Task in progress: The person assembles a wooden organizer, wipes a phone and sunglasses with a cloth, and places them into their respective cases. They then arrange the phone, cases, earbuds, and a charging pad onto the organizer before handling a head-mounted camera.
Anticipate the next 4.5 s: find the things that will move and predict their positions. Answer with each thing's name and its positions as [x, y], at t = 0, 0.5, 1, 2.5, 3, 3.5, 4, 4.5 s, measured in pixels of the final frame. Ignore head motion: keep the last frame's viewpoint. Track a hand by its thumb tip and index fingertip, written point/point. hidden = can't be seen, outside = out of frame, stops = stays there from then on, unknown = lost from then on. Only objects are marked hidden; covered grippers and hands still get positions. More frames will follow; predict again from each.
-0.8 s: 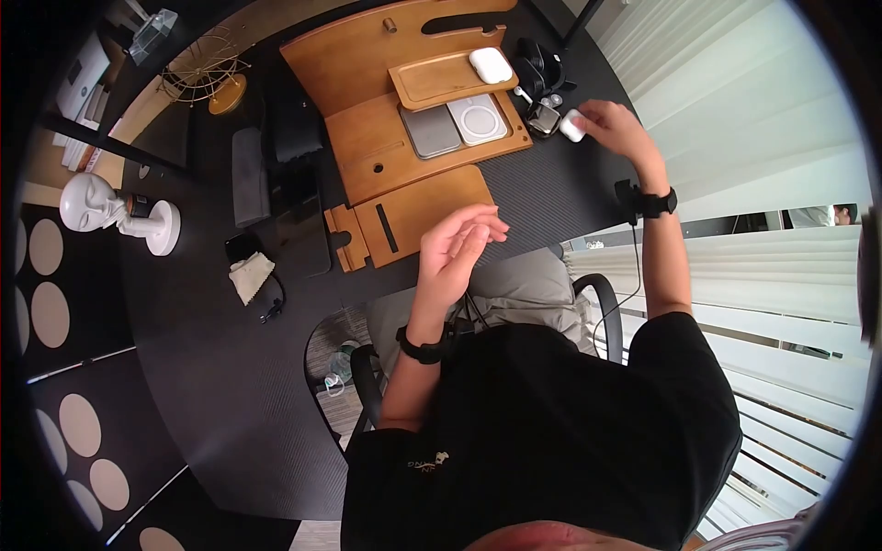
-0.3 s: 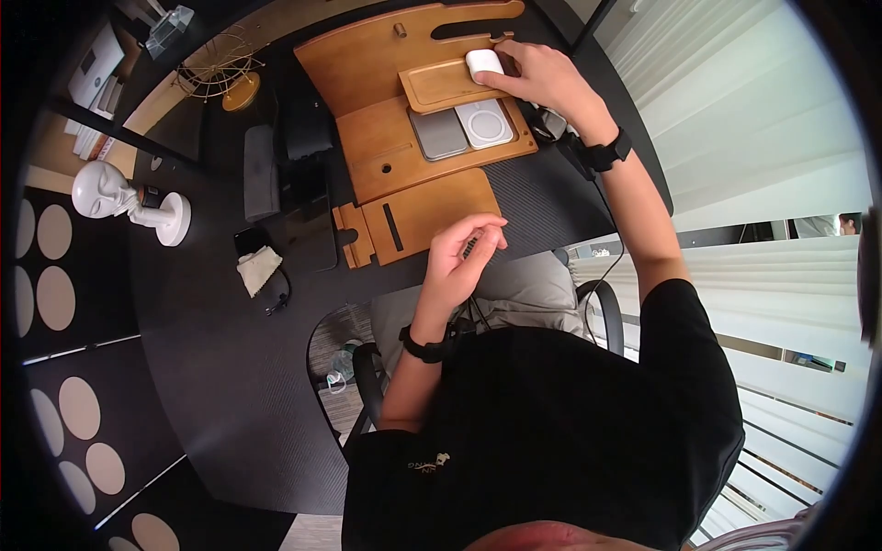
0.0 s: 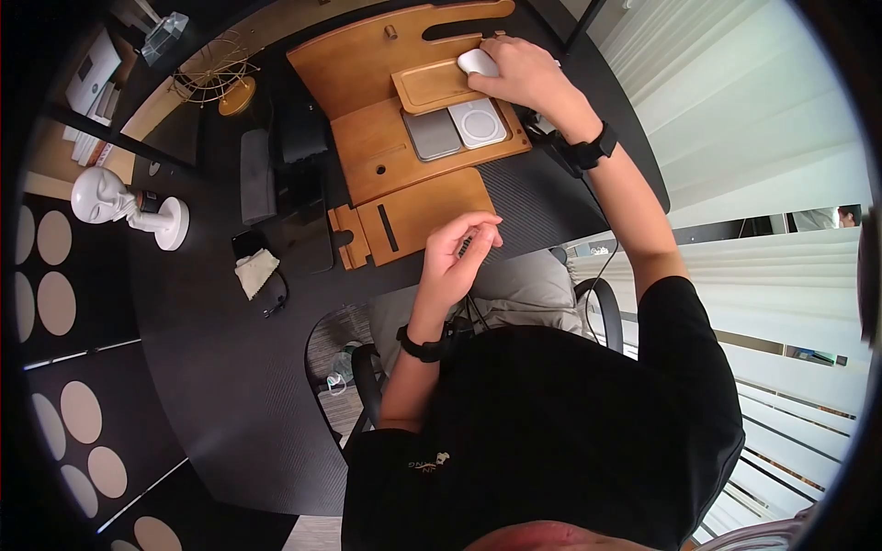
white oblong earbuds case: [478, 63] [489, 67] [601, 137] [589, 130] stops
silver tin lid: [433, 134] [433, 134] [433, 134] [433, 134] [432, 131] [445, 254] [544, 179] [580, 161]
right hand: [479, 76]/[485, 49] [491, 81]/[491, 50] [597, 145]/[605, 125] [483, 156]/[483, 120] [438, 162]/[417, 105] [458, 285]/[422, 230] [540, 212]/[533, 151] [582, 190]/[565, 151]

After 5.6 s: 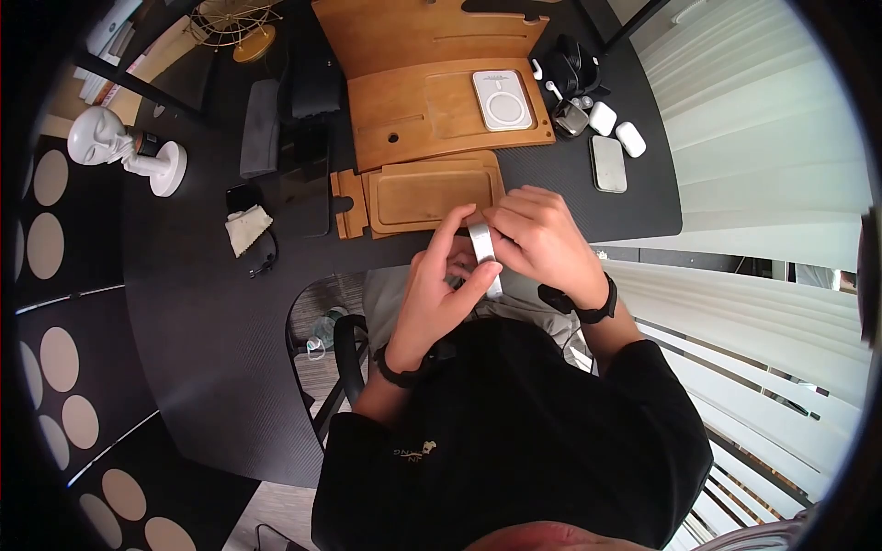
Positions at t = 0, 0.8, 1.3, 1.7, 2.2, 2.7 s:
tin base with black foam insert: [484, 256] [440, 247] [490, 250] [563, 183] [579, 175] [579, 175]
left hand: [492, 266]/[472, 205] [422, 244]/[436, 198] [445, 244]/[449, 194] [440, 244]/[465, 210] [442, 248]/[470, 228] [432, 257]/[452, 233]
right hand: [494, 234]/[492, 218] [592, 145]/[599, 146] [491, 292]/[472, 200] [557, 217]/[556, 147] [569, 183]/[556, 119] [502, 126]/[487, 69]

